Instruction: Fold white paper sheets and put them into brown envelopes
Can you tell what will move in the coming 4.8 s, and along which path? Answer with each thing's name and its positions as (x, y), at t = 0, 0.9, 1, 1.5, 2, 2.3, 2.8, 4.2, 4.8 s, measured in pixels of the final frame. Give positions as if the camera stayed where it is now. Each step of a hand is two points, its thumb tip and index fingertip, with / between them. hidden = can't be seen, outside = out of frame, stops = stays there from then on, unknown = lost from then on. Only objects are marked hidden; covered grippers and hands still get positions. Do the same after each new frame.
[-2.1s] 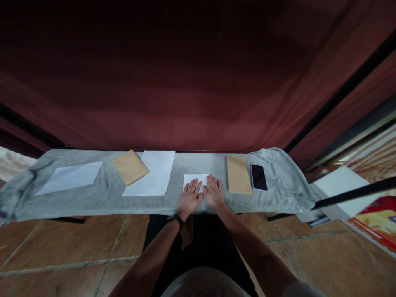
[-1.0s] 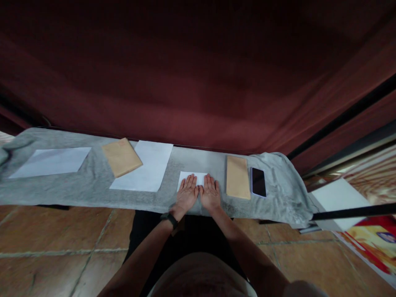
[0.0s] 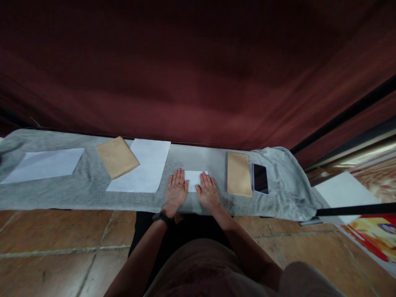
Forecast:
left hand: (186, 182)/(183, 172) (194, 188)/(192, 176) (194, 188)/(191, 176) (194, 188)/(192, 176) (193, 188)/(189, 176) (192, 186)/(193, 174) (187, 188)/(184, 176) (188, 185)/(184, 174) (189, 186)/(187, 174)
right hand: (198, 187)/(201, 176) (199, 189)/(199, 180) (199, 189)/(199, 180) (199, 189)/(199, 180) (201, 188)/(202, 178) (196, 185)/(197, 176) (203, 189)/(205, 178) (193, 198)/(194, 185) (200, 204)/(203, 189)

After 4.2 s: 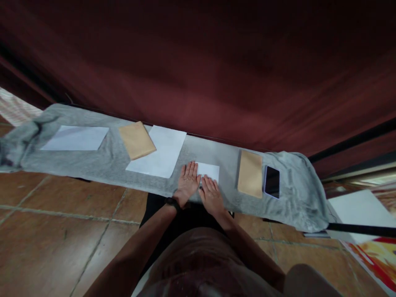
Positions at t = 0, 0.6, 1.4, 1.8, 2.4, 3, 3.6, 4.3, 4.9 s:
folded white paper: (204, 174) (205, 173) (205, 173) (205, 173) (205, 173) (204, 174) (205, 174) (204, 174) (214, 165)
left hand: (199, 176)/(196, 165) (200, 177)/(200, 166) (208, 176)/(208, 167) (200, 175)/(199, 164) (199, 174)/(195, 163) (195, 176)/(193, 165) (197, 186)/(194, 174) (194, 176)/(192, 170) (202, 176)/(194, 169)
right hand: (203, 189)/(205, 177) (209, 196)/(214, 182) (211, 195)/(214, 182) (208, 184)/(209, 173) (212, 178)/(217, 167) (213, 182)/(215, 171) (209, 193)/(213, 180) (212, 193)/(215, 180) (217, 173)/(212, 176)

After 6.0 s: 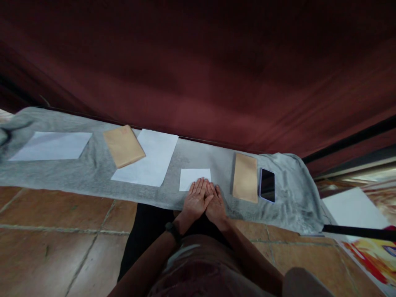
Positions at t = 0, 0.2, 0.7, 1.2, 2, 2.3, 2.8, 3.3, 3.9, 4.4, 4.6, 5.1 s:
left hand: (209, 195)/(207, 181) (210, 197)/(204, 181) (198, 193)/(191, 178) (197, 193)/(189, 177) (196, 190)/(189, 176) (210, 190)/(209, 178) (211, 183)/(208, 169) (198, 181)/(193, 168) (192, 182)/(189, 170) (195, 182)/(189, 170) stops
right hand: (205, 198)/(202, 184) (206, 198)/(203, 184) (202, 197)/(204, 184) (200, 186)/(202, 174) (208, 184)/(209, 173) (213, 185)/(210, 176) (212, 185)/(210, 177) (212, 184)/(210, 176) (196, 183)/(195, 174) (204, 177)/(207, 167) (207, 178)/(208, 168) (209, 201)/(206, 189)

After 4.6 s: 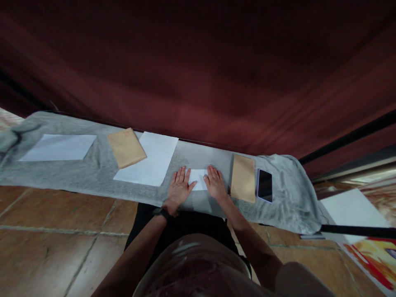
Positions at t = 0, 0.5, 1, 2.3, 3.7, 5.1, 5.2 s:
left hand: (194, 183)/(188, 170) (194, 182)/(189, 170) (210, 187)/(211, 177) (193, 200)/(195, 186) (199, 189)/(199, 178) (193, 181)/(189, 169) (194, 182)/(189, 169)
right hand: (206, 178)/(207, 169) (207, 200)/(205, 189) (207, 200)/(205, 191) (209, 197)/(205, 188) (202, 186)/(204, 174) (203, 180)/(205, 170) (204, 182)/(206, 172)

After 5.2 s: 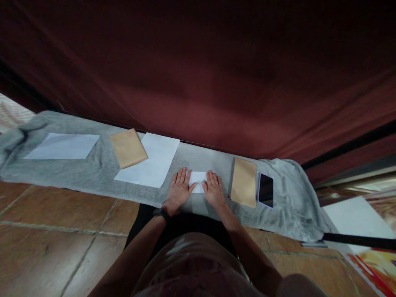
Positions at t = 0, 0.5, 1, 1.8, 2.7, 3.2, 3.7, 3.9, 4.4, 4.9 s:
left hand: (194, 184)/(189, 172) (201, 188)/(201, 177) (210, 186)/(210, 175) (196, 185)/(192, 172) (182, 184)/(180, 177) (192, 182)/(192, 177) (190, 187)/(179, 173) (183, 186)/(179, 169) (199, 190)/(200, 178) (197, 191)/(198, 180)
right hand: (204, 184)/(206, 175) (206, 202)/(204, 192) (206, 202)/(203, 193) (206, 203)/(204, 193) (206, 203)/(204, 192) (205, 191)/(202, 182) (205, 184)/(200, 185) (215, 186)/(214, 180) (204, 188)/(202, 179) (198, 183)/(198, 173)

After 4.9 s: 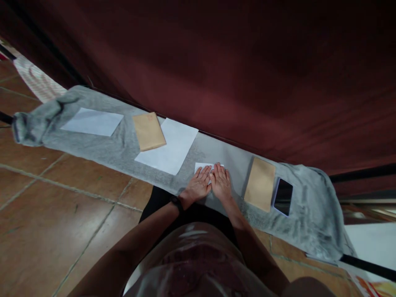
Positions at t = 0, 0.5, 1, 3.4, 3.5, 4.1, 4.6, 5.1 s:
folded white paper: (209, 173) (207, 175) (209, 174) (223, 170) (223, 170) (223, 170) hidden hidden
brown envelope: (149, 131) (149, 131) (149, 131) (186, 168) (187, 169) (193, 172) (195, 173) (195, 175)
left hand: (210, 184)/(213, 173) (209, 187)/(207, 171) (201, 182)/(199, 168) unknown
right hand: (212, 176)/(214, 166) (215, 177)/(219, 166) (219, 179)/(223, 169) (213, 175)/(206, 171) (211, 176)/(203, 174) (218, 179)/(213, 177) (220, 180)/(218, 176) (220, 179)/(214, 178)

